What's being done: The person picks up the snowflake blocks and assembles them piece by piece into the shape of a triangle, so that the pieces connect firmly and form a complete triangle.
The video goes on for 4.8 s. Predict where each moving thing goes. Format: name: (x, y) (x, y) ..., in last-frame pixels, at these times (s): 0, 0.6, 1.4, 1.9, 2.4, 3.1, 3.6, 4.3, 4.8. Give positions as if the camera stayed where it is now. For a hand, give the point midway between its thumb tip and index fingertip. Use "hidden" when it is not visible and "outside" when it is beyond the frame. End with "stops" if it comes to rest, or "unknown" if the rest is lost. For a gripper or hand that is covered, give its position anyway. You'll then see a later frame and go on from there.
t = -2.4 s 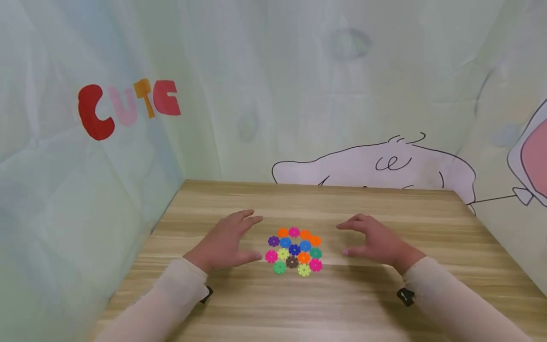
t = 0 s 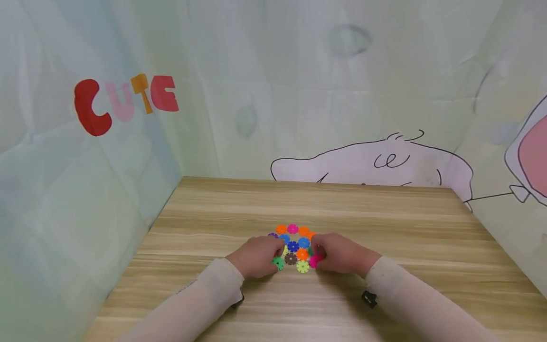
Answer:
light green snowflake block: (279, 263) (279, 254) (275, 224) (277, 225) (279, 227) (281, 228) (282, 228) (282, 231) (278, 222)
pink snowflake block: (315, 260) (309, 250) (302, 226) (303, 221) (297, 228) (296, 229) (296, 228) (297, 232) (292, 225)
left hand: (268, 262) (268, 253) (266, 224) (267, 225) (268, 227) (271, 228) (273, 228) (273, 235) (270, 222)
right hand: (307, 260) (298, 250) (290, 224) (292, 220) (285, 228) (284, 230) (285, 230) (283, 233) (290, 240)

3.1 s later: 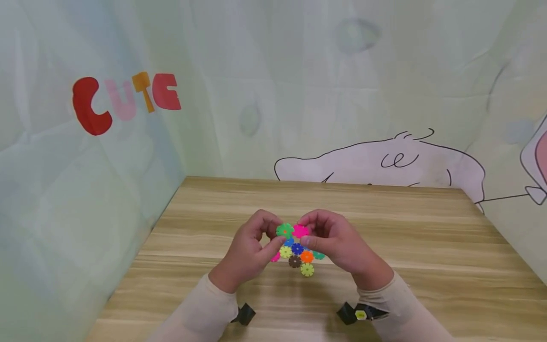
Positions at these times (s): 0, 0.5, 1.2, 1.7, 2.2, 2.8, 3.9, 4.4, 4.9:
light green snowflake block: (285, 231) (286, 231) (286, 233) (282, 225) (280, 224) (280, 224) (277, 222) (279, 225) (281, 227)
pink snowflake block: (301, 232) (301, 231) (301, 234) (296, 228) (295, 228) (295, 228) (291, 224) (292, 227) (293, 228)
yellow snowflake block: (307, 270) (307, 270) (307, 270) (307, 270) (307, 270) (307, 269) (307, 222) stops
left hand: (274, 231) (277, 231) (277, 238) (273, 224) (271, 222) (271, 223) (268, 220) (271, 223) (272, 227)
right hand: (288, 233) (289, 233) (288, 236) (294, 242) (295, 266) (299, 269) (297, 221) stops

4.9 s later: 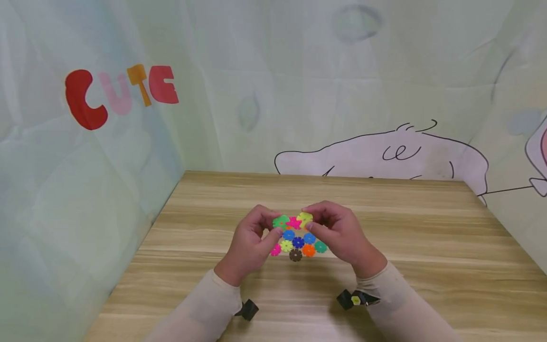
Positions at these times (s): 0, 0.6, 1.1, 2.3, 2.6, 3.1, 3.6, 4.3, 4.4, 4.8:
light green snowflake block: (280, 222) (270, 234) (271, 235) (265, 231) (265, 231) (264, 230) (264, 231) (268, 233) (269, 235) (271, 236)
pink snowflake block: (293, 223) (281, 231) (283, 230) (276, 227) (276, 227) (275, 227) (275, 227) (278, 231) (280, 232) (282, 234)
yellow snowflake block: (304, 219) (292, 226) (293, 224) (288, 225) (289, 225) (287, 226) (287, 226) (291, 229) stops
teal snowflake block: (320, 247) (320, 247) (320, 247) (320, 247) (321, 247) (322, 246) (312, 223) (307, 227) stops
left hand: (272, 222) (279, 223) (282, 223) (278, 223) (278, 223) (277, 222) (277, 222) (281, 228) (282, 229) (285, 231)
right hand: (294, 218) (286, 223) (289, 222) (310, 246) (311, 247) (312, 247) (296, 224) (292, 229) stops

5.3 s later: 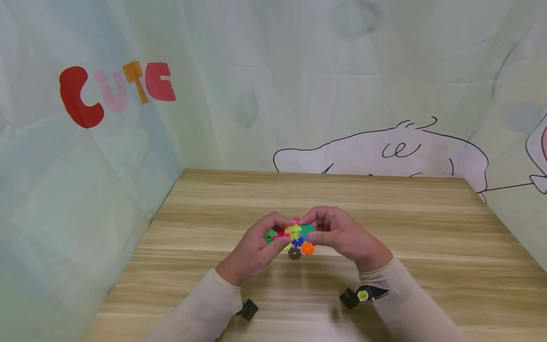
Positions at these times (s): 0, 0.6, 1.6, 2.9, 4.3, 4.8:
light green snowflake block: (271, 237) (272, 238) (273, 238) (268, 233) (260, 229) (260, 228)
pink snowflake block: (282, 234) (283, 235) (284, 234) (279, 231) (272, 224) (271, 223)
yellow snowflake block: (293, 232) (294, 233) (294, 232) (291, 229) (284, 223) (283, 222)
teal snowflake block: (308, 231) (309, 231) (308, 230) (305, 229) (296, 221) (296, 220)
orange snowflake block: (308, 249) (308, 249) (308, 249) (308, 249) (312, 217) (311, 216)
left hand: (285, 231) (285, 232) (285, 233) (281, 228) (272, 221) (272, 220)
right hand: (292, 230) (293, 231) (292, 232) (296, 250) (300, 217) (299, 216)

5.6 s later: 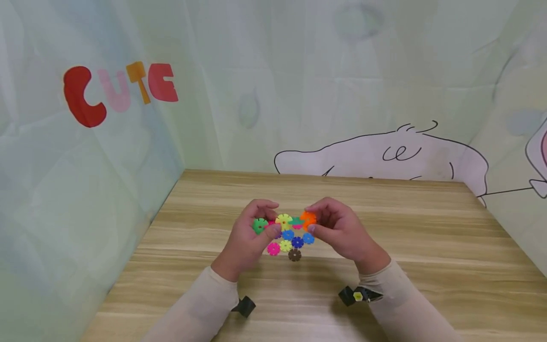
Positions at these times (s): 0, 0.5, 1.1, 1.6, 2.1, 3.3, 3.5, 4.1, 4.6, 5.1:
light green snowflake block: (260, 226) (254, 208) (259, 203) (263, 203) (266, 204) (271, 208) (276, 212) (282, 218) (285, 220) (286, 220)
pink snowflake block: (272, 223) (266, 213) (264, 211) hidden hidden hidden hidden (282, 227) stops
yellow snowflake block: (284, 221) (277, 218) (273, 223) (271, 226) (271, 229) (273, 234) (276, 238) (280, 243) hidden hidden
teal snowflake block: (296, 221) (284, 226) (277, 234) (268, 237) (267, 240) (268, 245) (271, 248) (274, 252) (276, 254) (277, 256)
orange snowflake block: (308, 219) (295, 232) (281, 244) (271, 248) (267, 251) (268, 255) (269, 259) (271, 262) stops
brown snowflake block: (295, 255) (295, 255) (295, 255) (295, 255) (300, 257) (300, 222) stops
left hand: (270, 215) (257, 204) (257, 201) (259, 200) (261, 202) (266, 205) (271, 209) (276, 216) (281, 220) (282, 221)
right hand: (296, 218) (287, 231) (284, 237) (283, 257) (288, 260) (287, 223) (287, 219) (287, 218) (286, 224) (284, 224)

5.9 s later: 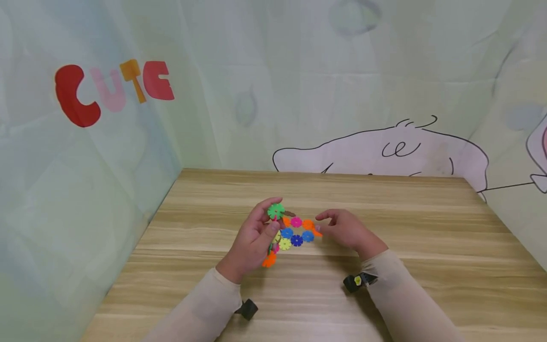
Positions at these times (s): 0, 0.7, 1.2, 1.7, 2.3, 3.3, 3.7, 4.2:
light green snowflake block: (276, 211) (276, 211) (275, 211) (275, 211) (278, 215) (273, 220) (270, 224) (267, 223)
yellow snowflake block: (277, 237) (277, 237) (277, 237) (276, 237) (279, 240) (279, 246) stops
teal snowflake block: (271, 248) (271, 248) (271, 248) (272, 247) (274, 250) (276, 258) (273, 260) (271, 259)
orange snowflake block: (269, 259) (269, 260) (269, 260) (270, 258) (273, 260) (277, 270) (273, 272) (271, 270)
brown snowflake block: (289, 214) (289, 214) (289, 214) (288, 213) (291, 216) (286, 219) (282, 222) (278, 219)
orange snowflake block: (317, 231) (320, 237) (323, 238) (309, 212) (304, 217) (297, 219) (293, 221) (290, 218)
right hand: (305, 222) (311, 239) (311, 238) (298, 211) (292, 215) (286, 215) (285, 216) (296, 231)

